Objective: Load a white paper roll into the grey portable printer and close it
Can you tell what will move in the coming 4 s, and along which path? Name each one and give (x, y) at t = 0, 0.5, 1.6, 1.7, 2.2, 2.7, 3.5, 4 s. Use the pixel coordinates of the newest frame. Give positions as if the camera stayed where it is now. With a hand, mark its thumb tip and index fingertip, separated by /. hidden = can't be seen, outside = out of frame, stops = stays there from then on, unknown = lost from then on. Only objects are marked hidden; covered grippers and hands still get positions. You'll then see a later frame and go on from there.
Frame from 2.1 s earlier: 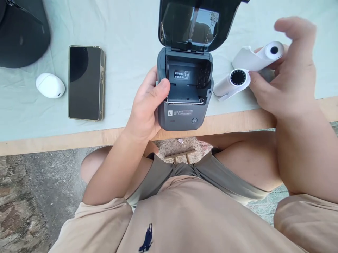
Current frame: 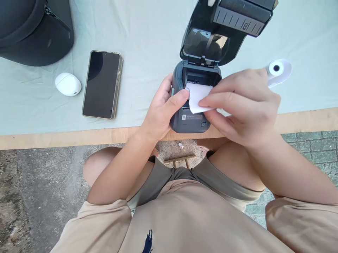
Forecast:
grey portable printer: (195, 93) (200, 92) (202, 97) (201, 97) (199, 95) (199, 91) (199, 94) (194, 89)
white paper roll with wide black core: (200, 96) (199, 102) (198, 125) (198, 124) (195, 122) (201, 115) (201, 99) (265, 77)
left hand: (186, 87)/(191, 75) (198, 116)/(190, 70) (185, 84)/(198, 77) (173, 76)/(196, 75) (168, 78)/(192, 77) (175, 74)/(192, 82) (185, 82)/(193, 78) (173, 74)/(193, 75)
right hand: (207, 107)/(202, 105) (242, 78)/outside (214, 104)/(214, 63) (222, 98)/(219, 60) (207, 122)/(227, 57) (218, 102)/(238, 57) (207, 105)/(203, 87) (250, 83)/(251, 77)

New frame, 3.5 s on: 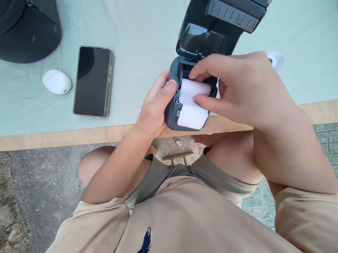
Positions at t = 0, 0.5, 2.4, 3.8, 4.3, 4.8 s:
white paper roll with small core: (276, 62) hidden hidden (192, 97) (196, 102) (194, 114)
white paper roll with wide black core: (194, 95) (255, 71) hidden hidden (226, 88) (226, 88)
left hand: (176, 77)/(185, 73) (165, 69)/(185, 70) (181, 79)/(183, 70) (193, 102)/(185, 72) (194, 108)/(189, 73) (191, 117)/(184, 73)
right hand: (200, 101)/(195, 83) (242, 77)/(243, 71) unknown

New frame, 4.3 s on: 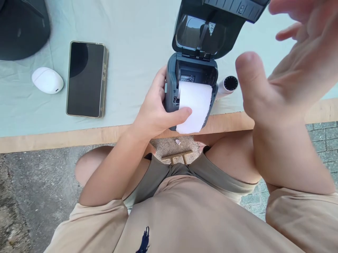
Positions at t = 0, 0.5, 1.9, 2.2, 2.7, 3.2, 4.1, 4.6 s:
white paper roll with small core: (194, 102) (192, 114) (191, 121) (192, 119) (189, 119) (190, 96) (241, 72) (270, 58)
left hand: (192, 108)/(187, 71) (189, 117)/(181, 71) (162, 70)/(187, 61) (159, 68)/(185, 53) (164, 68)/(185, 55) (176, 76)/(183, 57) (171, 72)/(183, 64) (172, 72)/(185, 63)

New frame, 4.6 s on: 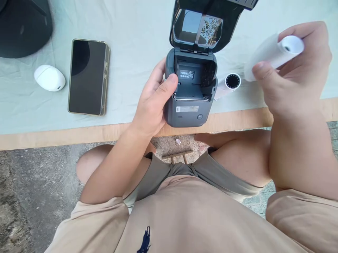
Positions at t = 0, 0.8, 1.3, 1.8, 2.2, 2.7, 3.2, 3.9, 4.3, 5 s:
grey portable printer: (191, 84) (189, 82) (189, 82) (189, 82) (184, 86) (186, 85) (192, 84) (194, 89) (192, 89) (192, 85)
white paper roll with small core: (274, 55) (263, 54) stops
white paper roll with wide black core: (228, 84) (226, 86) (265, 68) (253, 61) (200, 76) (192, 89) (194, 94) (190, 119) (189, 117) (190, 113)
left hand: (175, 69)/(188, 59) (177, 69)/(190, 61) (176, 69)/(187, 58) (177, 66)/(186, 58) (178, 74)/(183, 58) (178, 75)/(182, 61) (196, 100)/(186, 58) (188, 98)/(182, 65) (185, 84)/(187, 70) (162, 62)/(181, 52)
right hand: (253, 69)/(274, 45) (219, 98)/(219, 75) unknown

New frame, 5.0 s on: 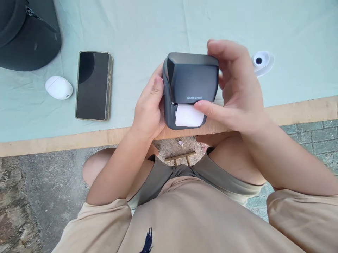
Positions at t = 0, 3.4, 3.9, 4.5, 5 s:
white paper roll with small core: (261, 63) (268, 55) (198, 84) (190, 97) (194, 102)
white paper roll with wide black core: (189, 116) hidden (282, 55) stops
left hand: (161, 70)/(179, 60) (185, 87)/(186, 71) (183, 93)/(185, 69) (188, 100)/(184, 72) (192, 108)/(182, 69)
right hand: (196, 109)/(206, 48) (246, 90)/(255, 36) (201, 94)/(196, 87) (192, 121)/(193, 111) (199, 117)/(212, 71)

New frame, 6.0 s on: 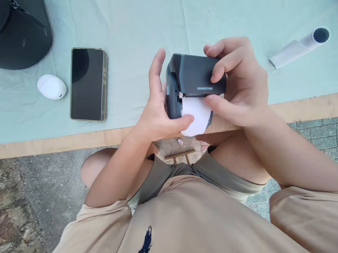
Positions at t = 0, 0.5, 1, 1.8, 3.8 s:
grey portable printer: (193, 90) (193, 93) (193, 93) (196, 91) (201, 88)
white paper roll with small core: (195, 115) (194, 121) (193, 122) (195, 121) (259, 76)
left hand: (193, 127)/(161, 48) (186, 103)/(174, 63) (180, 88)/(185, 69) (159, 72)/(192, 72) (181, 73)/(202, 69)
right hand: (206, 101)/(212, 83) (204, 103)/(204, 60) (202, 105)/(202, 62) (217, 89)/(208, 38) (236, 95)/(250, 72)

